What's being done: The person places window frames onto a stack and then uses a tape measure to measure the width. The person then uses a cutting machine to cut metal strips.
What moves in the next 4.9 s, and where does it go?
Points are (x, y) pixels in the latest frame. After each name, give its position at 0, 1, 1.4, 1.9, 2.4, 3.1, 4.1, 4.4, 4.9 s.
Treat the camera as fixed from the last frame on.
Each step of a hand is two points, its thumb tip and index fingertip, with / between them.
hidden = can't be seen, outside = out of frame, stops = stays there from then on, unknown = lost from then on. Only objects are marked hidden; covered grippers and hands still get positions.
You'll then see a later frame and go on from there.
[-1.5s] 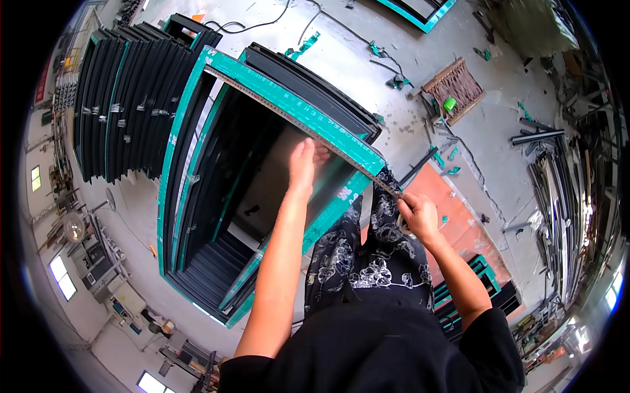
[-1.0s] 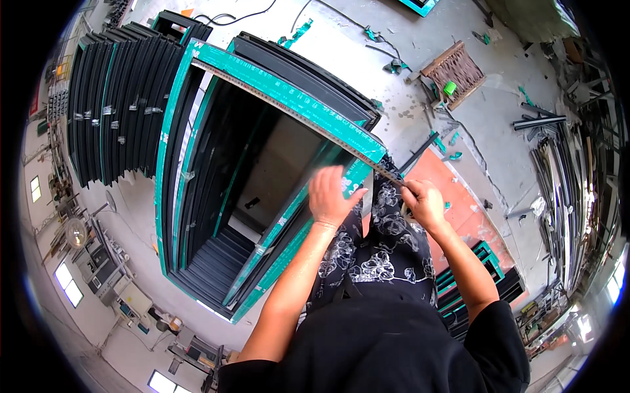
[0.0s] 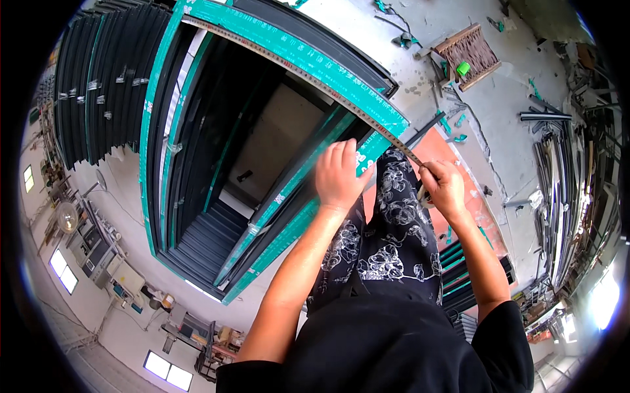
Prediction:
blue and silver tape measure: (426, 195) (426, 193) (432, 194) (402, 228) (357, 290) (274, 308) (257, 313) stops
left hand: (370, 163)/(354, 140) (373, 162)/(357, 139) (317, 226)/(300, 205) (278, 255)/(267, 250) (278, 248)/(265, 245) (208, 283)/(198, 285) (188, 271)/(180, 269) stops
right hand: (424, 171)/(424, 171) (427, 169)/(428, 168) (432, 170)/(433, 173) (402, 207)/(400, 213) (361, 279)/(358, 279) (269, 301)/(270, 300) (250, 305)/(253, 306) stops

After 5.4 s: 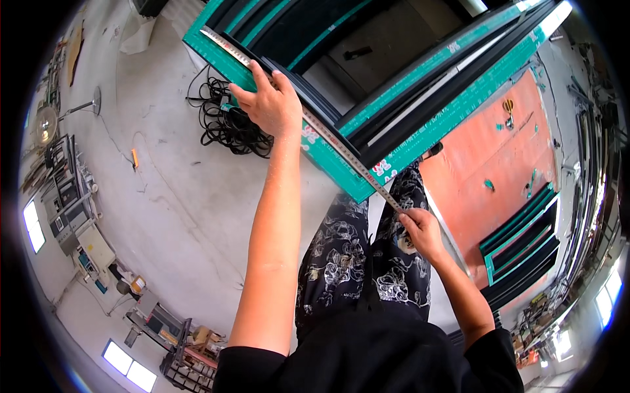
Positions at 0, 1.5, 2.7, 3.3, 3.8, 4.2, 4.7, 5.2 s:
blue and silver tape measure: (408, 241) (393, 240) (537, 217) (599, 160) hidden hidden hidden hidden
left hand: (275, 74)/(253, 65) (239, 77)/(219, 83) (453, 20)/(424, 16) unknown
right hand: (403, 218)/(403, 217) (390, 218)/(392, 221) (544, 212)/(544, 210) (600, 160)/(603, 155) unknown

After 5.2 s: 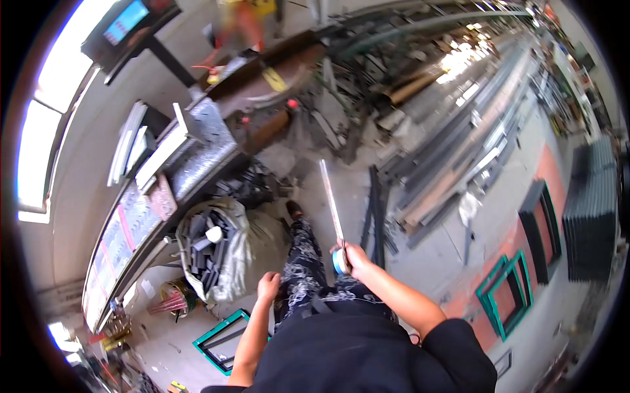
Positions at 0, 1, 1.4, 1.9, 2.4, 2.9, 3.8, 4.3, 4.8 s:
blue and silver tape measure: (341, 260) (259, 141) (236, 150) (228, 174) (225, 169) (226, 174) (239, 183) (241, 188) (244, 188)
left hand: (278, 274)/(279, 275) (238, 123)/(249, 126) (211, 148)/(221, 148) (203, 177)/(213, 175) (202, 171)/(211, 169) (203, 176)/(212, 173) (215, 189)/(224, 184) (217, 196)/(226, 190) (221, 192)/(229, 188)
right hand: (340, 238)/(333, 251) (249, 132)/(248, 140) (198, 51)/(199, 50) (149, 28)/(143, 18) (132, 40)/(124, 37) (134, 41)/(122, 35) (136, 37)/(128, 34) (144, 31)/(134, 29) (152, 25)/(141, 24)

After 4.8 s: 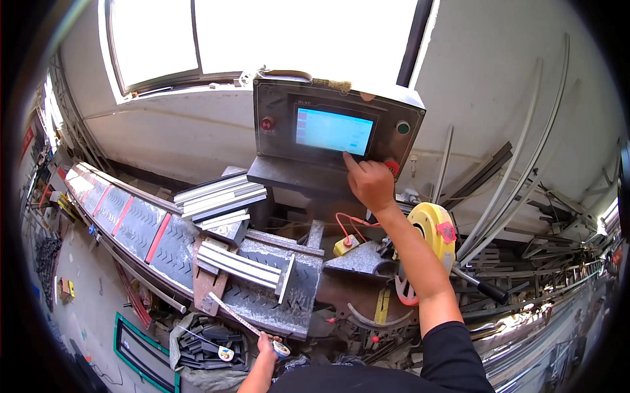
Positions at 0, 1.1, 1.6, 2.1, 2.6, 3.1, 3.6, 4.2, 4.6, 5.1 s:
blue and silver tape measure: (280, 349) (278, 367) (342, 369) (369, 386) (367, 384) (374, 378) (381, 389) (368, 382) (366, 382) (424, 333)
dark gray metal strip: (488, 291) (488, 291) (488, 291) (460, 287) (464, 288) (462, 289) (448, 289) (378, 281) (384, 282) (408, 284)
left hand: (260, 331)/(269, 337) (263, 346)/(274, 352) (353, 352)/(355, 358) (393, 298)/(397, 287) (384, 296)/(386, 287) (382, 300)/(384, 292) (342, 281)/(341, 274) (308, 280)/(302, 274) (309, 276)/(304, 270) (307, 280)/(306, 271)
right hand: (356, 171)/(350, 153) (303, 331)/(302, 324) (347, 359)/(350, 353) (378, 379)/(369, 378) (376, 380)/(369, 379) (383, 371)/(377, 370) (390, 382)/(384, 382) (375, 373)/(367, 374) (375, 371)/(368, 371) (433, 318)/(427, 323)

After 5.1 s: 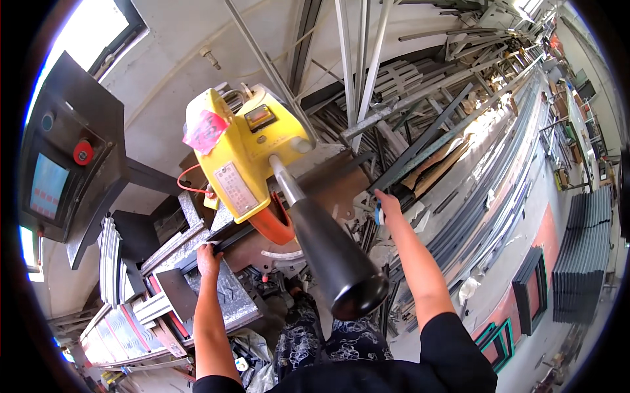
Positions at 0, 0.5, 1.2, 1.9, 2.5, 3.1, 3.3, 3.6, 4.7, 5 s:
blue and silver tape measure: (379, 214) (370, 216) (247, 297) (283, 314) (297, 297) (307, 310) (305, 309) (305, 307) (308, 331) (347, 350)
dark gray metal strip: (285, 199) (297, 204) (255, 224) (252, 227) (255, 223) (266, 218) (268, 215) (266, 218) (351, 274) (405, 319)
dark gray metal strip: (425, 138) (423, 140) (284, 230) (265, 236) (268, 234) (274, 229) (275, 225) (272, 227) (353, 274) (398, 313)
left hand: (220, 255)/(213, 248) (244, 266)/(231, 258) (249, 253)/(239, 241) (219, 272)/(217, 266) (210, 274)/(204, 268) (211, 273)/(205, 268) (213, 269)/(206, 263) (213, 270)/(204, 260) (272, 326)/(258, 311) (294, 367)/(279, 351)
right hand: (375, 192)/(375, 199) (363, 196)/(363, 199) (231, 275)/(233, 278) (268, 299)/(271, 303) (288, 278)/(289, 283) (300, 293)/(300, 297) (298, 292)/(298, 296) (299, 289)/(299, 293) (313, 312)/(308, 315) (351, 335)/(344, 335)

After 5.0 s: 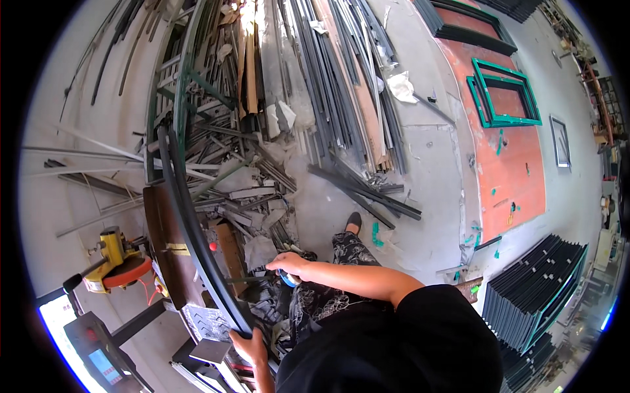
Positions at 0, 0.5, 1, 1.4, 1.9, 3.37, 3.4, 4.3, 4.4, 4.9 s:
blue and silver tape measure: (289, 278) (329, 261) (337, 255) (327, 255) (312, 243) (325, 219) (321, 213) (274, 157) (271, 150) (265, 142)
dark gray metal strip: (192, 241) (358, 171) (374, 213) (376, 193) (362, 187) (329, 185) (329, 185) hidden hidden hidden
dark gray metal strip: (200, 238) (363, 177) (373, 221) (375, 198) (361, 191) (328, 190) (328, 190) hidden hidden hidden
left hand: (255, 330)/(236, 328) (296, 284)/(279, 263) (320, 238)/(323, 223) (327, 210)/(332, 199) (322, 180)/(326, 178) (297, 235)/(290, 232) (292, 232)/(286, 229) (185, 190)/(171, 180) (183, 196)/(170, 185) (178, 210)/(165, 198)
right hand: (266, 267)/(270, 271) (313, 241)/(306, 247) (343, 235)/(336, 239) (333, 240)/(325, 243) (317, 233)/(311, 235) (321, 209)/(318, 214) (317, 203)/(314, 208) (264, 149)/(268, 153) (262, 145)/(266, 147) (260, 134)/(267, 135)

